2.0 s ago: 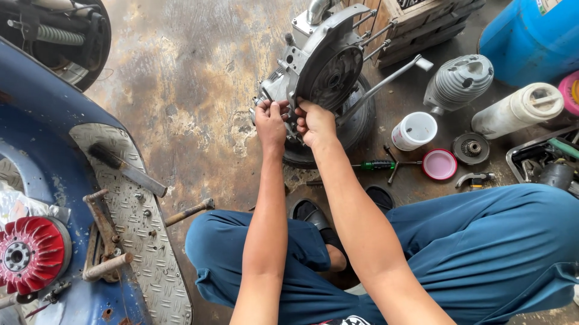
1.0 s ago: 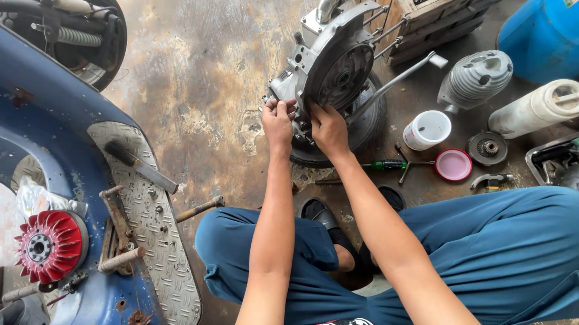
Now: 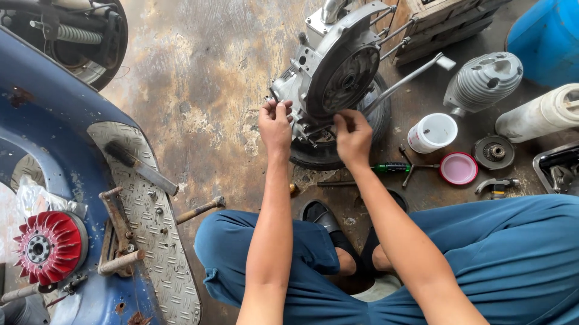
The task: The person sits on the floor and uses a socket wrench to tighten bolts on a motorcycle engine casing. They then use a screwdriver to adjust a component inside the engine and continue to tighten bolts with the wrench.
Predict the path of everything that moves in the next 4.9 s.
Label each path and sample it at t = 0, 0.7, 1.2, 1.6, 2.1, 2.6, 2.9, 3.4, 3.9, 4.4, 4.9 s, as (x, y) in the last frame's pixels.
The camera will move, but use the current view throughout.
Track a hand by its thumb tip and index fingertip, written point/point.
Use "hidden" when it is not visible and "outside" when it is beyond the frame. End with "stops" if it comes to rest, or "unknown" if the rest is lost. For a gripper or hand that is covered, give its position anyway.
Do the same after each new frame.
dark metal bolt: hidden (355, 121) (358, 121) (360, 121) (358, 120) (358, 123) (357, 127) (348, 117) (332, 114) (339, 115) (376, 142)
left hand: (282, 103)/(279, 101) (348, 136)/(346, 130) (350, 136)/(350, 129) (351, 135)/(350, 128) (349, 134)/(347, 127) (348, 134)/(348, 126) (354, 131)/(353, 124) (343, 124)/(342, 119) (331, 120)/(329, 117) (337, 122)/(335, 118) (370, 146)/(371, 139)
right hand: (336, 117)/(336, 115) (385, 105)/(389, 100) (379, 105)/(379, 93) (373, 110)/(376, 99) (373, 114)/(375, 108) (368, 126)/(369, 116) (363, 133)/(365, 120) (400, 88)/(397, 83) (371, 93)/(377, 85) (379, 87)/(384, 84) (397, 140)/(398, 131)

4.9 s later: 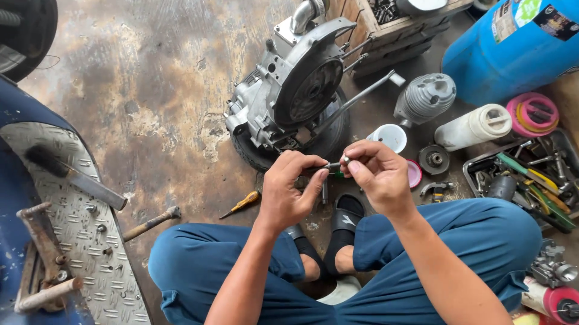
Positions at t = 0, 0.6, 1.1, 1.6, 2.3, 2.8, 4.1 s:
dark metal bolt: (331, 166) (334, 168) (334, 168) (336, 168) (336, 171) (336, 171) (341, 179)
small silver nut: (346, 160) (343, 168) (343, 168) (345, 169) (346, 172) (346, 171) hidden
left hand: (325, 171)/(326, 163) (329, 172)/(330, 165) (329, 171)/(330, 164) (330, 171)/(331, 165) (332, 171)/(332, 167) (331, 172)/(333, 168) (336, 178)/(337, 174)
right hand: (350, 163)/(350, 154) (346, 172)/(346, 163) (345, 173)/(346, 163) (344, 175)/(346, 162) (343, 177)/(345, 166) (346, 176)/(346, 166) (353, 164)/(352, 192)

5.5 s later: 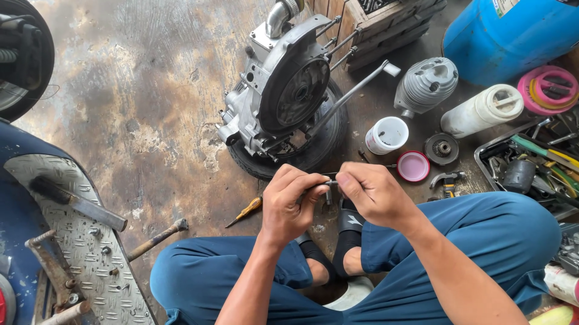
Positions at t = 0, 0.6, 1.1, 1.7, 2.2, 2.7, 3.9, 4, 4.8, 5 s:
right hand: (343, 172)/(345, 195) (346, 167)/(347, 196) (345, 168)/(348, 197) (340, 180)/(340, 188) (336, 182)/(336, 184) (339, 177)/(345, 197) (329, 193)/(330, 173) (332, 198)/(332, 174) (340, 166)/(349, 203) (336, 174)/(337, 194)

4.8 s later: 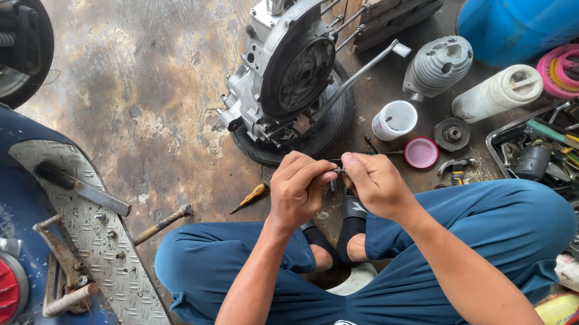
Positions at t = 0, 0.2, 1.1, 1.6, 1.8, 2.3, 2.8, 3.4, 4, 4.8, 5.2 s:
metal T-shaped socket wrench: (333, 185) (333, 185) (333, 185) (333, 185) (333, 185) (333, 185) (333, 185) (333, 185) (333, 185) (333, 185) (288, 201)
left hand: (334, 171)/(334, 167) (327, 168)/(327, 167) (324, 168)/(325, 171) (315, 162)/(317, 181) (331, 170)/(330, 167) (334, 171)/(332, 167) (333, 170)/(332, 166) (318, 151)/(316, 139) (289, 145)/(296, 136) (240, 129)/(244, 120) (233, 127)/(236, 118)
right hand: (346, 153)/(354, 191) (342, 160)/(343, 181) (339, 165)/(340, 180) (337, 174)/(334, 167) (340, 164)/(344, 177) (343, 169)/(344, 174) (337, 163)/(329, 174) (377, 123)/(379, 116) (391, 119)/(390, 115) (363, 148)/(363, 147) (317, 180)/(319, 170)

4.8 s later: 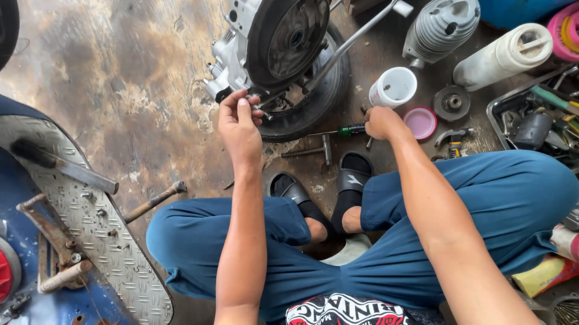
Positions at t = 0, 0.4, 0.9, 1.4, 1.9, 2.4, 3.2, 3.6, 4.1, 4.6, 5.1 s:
metal T-shaped socket wrench: (312, 151) (288, 160) (303, 183) (419, 86) outside outside (372, 16) (366, 19) (364, 25) (343, 28) (364, 45)
left hand: (241, 101)/(244, 92) (233, 98)/(236, 89) (224, 102)/(226, 92) (247, 71)/(238, 60) (261, 66)/(250, 46) (256, 69)/(242, 50) (255, 71)/(243, 51) (253, 71)/(242, 50) (254, 72)/(243, 51) (267, 78)/(239, 46) (254, 79)/(241, 51)
right hand: (367, 123)/(367, 122) (320, 157)/(322, 147) (329, 172)/(325, 162) (350, 77)/(339, 84) (354, 60)/(351, 44) (354, 52)/(347, 42) (354, 49)/(344, 44) (344, 57)/(343, 42) (345, 65)/(339, 44) (354, 62)/(333, 41) (371, 66)/(361, 49)

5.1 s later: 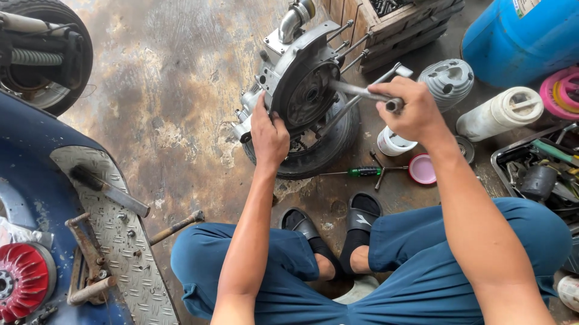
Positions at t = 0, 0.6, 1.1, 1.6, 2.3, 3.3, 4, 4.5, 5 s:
metal T-shaped socket wrench: (364, 93) (333, 198) stops
right hand: (377, 104)/(368, 91) (345, 191)/(349, 181) (346, 183)/(348, 172) (327, 85)/(333, 70) (321, 70)/(324, 65) (317, 83)/(328, 63) (323, 82)/(324, 65) (327, 75)/(323, 65) (327, 67)/(325, 66)

